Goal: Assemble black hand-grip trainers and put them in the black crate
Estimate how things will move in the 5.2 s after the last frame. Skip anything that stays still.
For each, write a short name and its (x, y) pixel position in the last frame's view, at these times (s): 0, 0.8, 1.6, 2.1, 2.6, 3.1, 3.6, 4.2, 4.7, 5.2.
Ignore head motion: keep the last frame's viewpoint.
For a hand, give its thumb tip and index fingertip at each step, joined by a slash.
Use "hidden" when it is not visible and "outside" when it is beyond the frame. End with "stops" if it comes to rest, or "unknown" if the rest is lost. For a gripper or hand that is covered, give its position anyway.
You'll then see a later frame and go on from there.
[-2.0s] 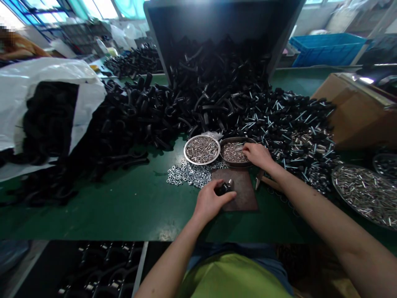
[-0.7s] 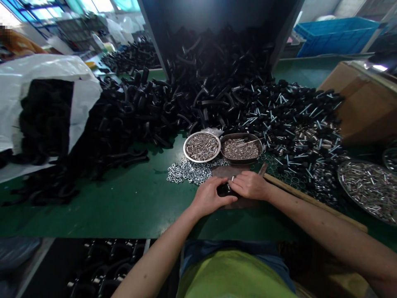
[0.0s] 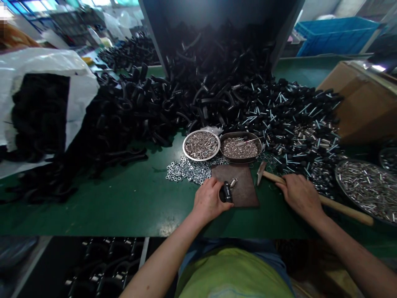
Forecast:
wooden-handled hammer: (304, 194) (283, 205) (303, 199) stops
black grip trainer body with spring: (226, 192) (226, 194) (241, 195) (238, 194) (238, 195) (240, 194) (243, 200) (242, 206) (236, 204) (233, 210)
black hooked handle: hidden hidden hidden hidden (131, 161) (150, 170) (185, 184) (223, 193) (214, 193) (216, 204)
black hooked handle: hidden hidden hidden hidden (144, 161) (156, 169) stops
short curved black handle: hidden hidden hidden (128, 155) (165, 152) (168, 151) stops
left hand: (231, 205)/(225, 188) (232, 206)/(225, 188) (177, 168)/(172, 160) unknown
right hand: (279, 184)/(285, 183) (258, 193)/(251, 181) (239, 186)/(236, 181) (242, 190)/(238, 184) (241, 187)/(240, 181) (242, 188)/(240, 183) (246, 185)/(240, 185) (242, 190)/(238, 197) (244, 193)/(236, 193) (226, 199)/(229, 204)

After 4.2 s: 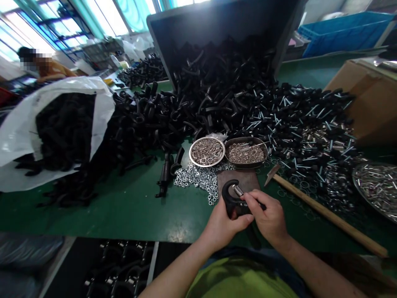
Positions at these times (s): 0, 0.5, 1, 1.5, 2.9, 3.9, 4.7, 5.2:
wooden-handled hammer: (316, 206) (316, 206) (316, 206) (316, 206) (316, 206) (308, 205) (315, 220) (319, 205)
black grip trainer body with spring: (247, 212) (242, 210) (239, 217) (244, 210) (240, 210) (241, 209) (239, 205) (230, 197)
black hooked handle: (228, 199) (220, 199) (222, 210) (231, 197) (225, 207) (227, 192) (227, 191) (245, 197)
left hand: (252, 216)/(239, 198) (242, 217)/(228, 187) (241, 226)/(225, 191) (240, 204)/(234, 184) (224, 198)/(223, 200) (233, 202)/(235, 202) (230, 205)/(233, 195) (247, 217)/(243, 199)
right hand: (246, 196)/(242, 203) (248, 199)/(241, 199) (231, 205)/(234, 210) (236, 195)/(243, 197) (237, 181)/(237, 184) (282, 186)/(278, 181) (286, 206)/(281, 193) (259, 154)/(261, 155)

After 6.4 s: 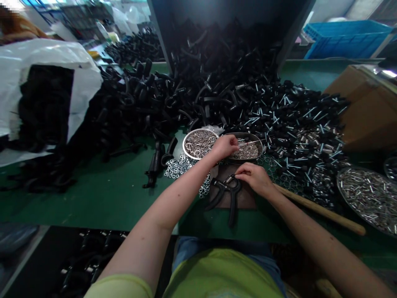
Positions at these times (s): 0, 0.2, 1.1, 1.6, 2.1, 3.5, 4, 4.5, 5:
wooden-handled hammer: (308, 204) (308, 204) (308, 204) (311, 201) (291, 191) (286, 200) (283, 199) (281, 198) (300, 222)
black grip trainer body with spring: (220, 192) (221, 192) (226, 192) (228, 190) (227, 191) (226, 193) (228, 192) (228, 191) (224, 194)
left hand: (239, 148)/(237, 147) (232, 151)/(229, 154) (233, 189)/(229, 188) (234, 189)/(231, 190) (233, 188)/(229, 188) (232, 186)/(228, 188) (234, 188)/(230, 190) (234, 188)/(229, 186) (228, 199)/(220, 187)
right hand: (237, 175)/(236, 176) (234, 176)/(234, 177) (243, 178)/(240, 172) (283, 193)/(283, 189) (278, 185)/(269, 169) (272, 186)/(264, 175) (271, 188)/(262, 177) (269, 191)/(260, 178) (277, 211)/(269, 192)

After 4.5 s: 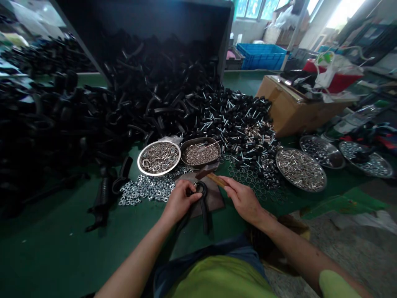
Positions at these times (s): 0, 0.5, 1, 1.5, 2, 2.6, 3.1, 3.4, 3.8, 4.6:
wooden-handled hammer: (234, 191) (240, 213) (228, 215) (237, 197) (249, 188) (257, 188) stops
black grip trainer body with spring: (195, 199) (191, 204) (189, 202) (185, 202) (33, 274) (40, 268) stops
black hooked handle: (204, 204) (201, 209) (201, 209) (194, 210) (47, 270) (58, 263) stops
black hooked handle: (102, 199) (102, 199) (102, 199) (102, 199) (102, 199) (117, 171) (113, 176) (110, 180) (103, 191) (103, 191)
short curved black handle: hidden hidden hidden hidden hidden hidden (162, 125) (161, 127) (122, 203) (150, 198)
left hand: (200, 194)/(195, 194) (195, 207)/(185, 197) (191, 210)/(186, 210) (184, 211)/(180, 213) (38, 272)/(34, 278) (123, 169)/(115, 165) (168, 125)/(166, 122) (164, 125)/(163, 121) (139, 192)/(140, 183) (154, 199)/(156, 194)
right hand: (227, 187)/(218, 178) (231, 204)/(221, 189) (225, 206)/(214, 192) (228, 187)/(221, 174) (244, 191)/(238, 177) (240, 188)/(237, 181) (240, 174)/(234, 170) (248, 148)/(245, 146) (248, 135)/(245, 130) (221, 170)/(220, 165)

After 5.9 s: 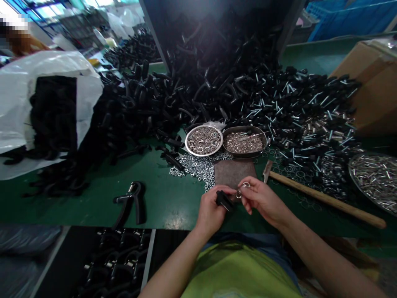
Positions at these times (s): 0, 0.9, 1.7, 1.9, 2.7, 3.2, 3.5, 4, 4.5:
short curved black handle: (224, 200) (238, 196) (231, 204) (235, 209) (225, 202) (227, 199) (228, 197) (223, 193) (221, 189)
metal coil spring: (239, 193) (247, 185) (237, 179) (244, 182) (227, 176) (219, 174) (222, 174) (216, 174) (215, 172)
adjustment screw with black knob: hidden hidden hidden hidden (284, 157) (240, 185) (233, 188) (234, 190) (229, 187)
left hand: (234, 197)/(236, 193) (255, 204)/(250, 198) (233, 185)/(242, 195) (233, 183)/(245, 201) (218, 178)/(232, 191) (221, 179)/(225, 186) (222, 181)/(225, 185) (219, 182)/(222, 189) (219, 180)/(222, 182)
right hand: (239, 190)/(240, 189) (239, 189)/(243, 186) (261, 192)/(259, 193) (246, 198)/(242, 188) (291, 163)/(281, 158) (251, 189)/(242, 184) (241, 192)/(233, 188) (234, 184)/(228, 179) (231, 183)/(227, 179)

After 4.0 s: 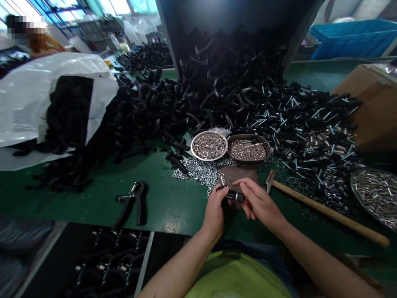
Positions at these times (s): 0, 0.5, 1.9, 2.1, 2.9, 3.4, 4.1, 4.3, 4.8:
short curved black handle: (228, 199) (227, 194) (235, 199) (236, 199) (236, 199) (237, 200) (223, 191) (225, 192) (227, 193)
metal coil spring: (222, 180) (221, 177) (241, 188) (241, 186) (241, 186) (242, 186) (230, 172) (226, 171) (232, 173)
adjustment screw with black knob: (239, 197) (235, 193) (237, 206) (237, 206) (237, 206) (238, 205) (231, 185) (229, 179) (233, 182)
left hand: (225, 187)/(227, 195) (225, 185)/(227, 188) (240, 211)/(234, 192) (240, 211)/(234, 191) (239, 208)/(234, 192) (240, 211)/(239, 188) (222, 175)/(225, 178) (216, 174)/(225, 180) (228, 181)/(230, 179)
right hand: (240, 191)/(233, 185) (237, 189)/(232, 185) (203, 147)/(204, 148) (208, 142)/(207, 143) (238, 187)/(235, 190) (253, 154)/(253, 156) (255, 148)/(252, 147) (244, 164)/(243, 164) (239, 182)/(237, 184)

